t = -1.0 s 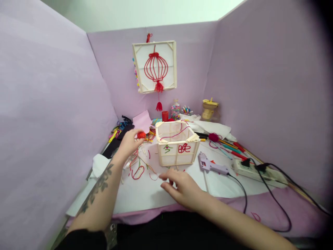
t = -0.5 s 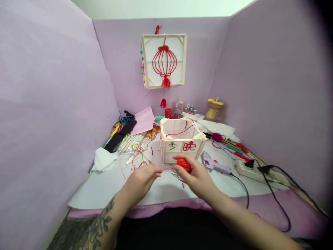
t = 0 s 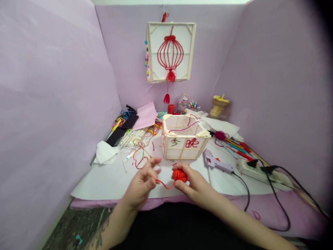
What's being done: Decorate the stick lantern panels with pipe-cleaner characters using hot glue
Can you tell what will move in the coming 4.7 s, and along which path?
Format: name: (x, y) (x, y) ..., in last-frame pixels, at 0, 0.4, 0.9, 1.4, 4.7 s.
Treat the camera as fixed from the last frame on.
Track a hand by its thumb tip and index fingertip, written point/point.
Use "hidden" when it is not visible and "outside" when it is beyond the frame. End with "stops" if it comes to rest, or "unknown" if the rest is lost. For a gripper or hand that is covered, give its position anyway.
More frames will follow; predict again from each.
red yarn ball with loose strand: (180, 176) (169, 172) (166, 177) (153, 174) (247, 164)
left hand: (155, 179)/(154, 184) (173, 174)/(172, 180) (174, 175)/(175, 181) (164, 175)/(162, 171) (142, 135)/(140, 137)
right hand: (173, 182)/(171, 172) (174, 181)/(168, 167) (179, 173)/(173, 171) (197, 169)/(190, 162) unknown

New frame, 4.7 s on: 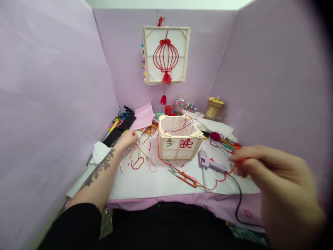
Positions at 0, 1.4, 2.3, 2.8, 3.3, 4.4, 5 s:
red yarn ball with loose strand: (238, 163) (136, 136) (131, 134) (126, 123) (142, 117) (183, 169) (188, 164)
left hand: (138, 136)/(136, 138) (127, 128)/(130, 127) (123, 128)/(125, 128) (114, 124)/(116, 124) (117, 128)/(120, 128) (180, 173)/(184, 177) (162, 150)/(161, 153)

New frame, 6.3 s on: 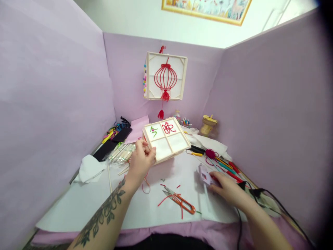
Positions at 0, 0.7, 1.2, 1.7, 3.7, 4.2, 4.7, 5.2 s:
stick lantern with green and red characters: (165, 139) (176, 146) stops
lilac hot glue gun: (208, 178) (194, 166) (192, 166) (190, 166) (187, 170) (189, 170) stops
left hand: (154, 148)/(147, 146) (164, 156)/(158, 153) (167, 158)/(161, 156) (165, 157)/(163, 154) (163, 157)/(160, 154) stops
right hand: (210, 185)/(208, 177) (187, 173)/(187, 173) unknown

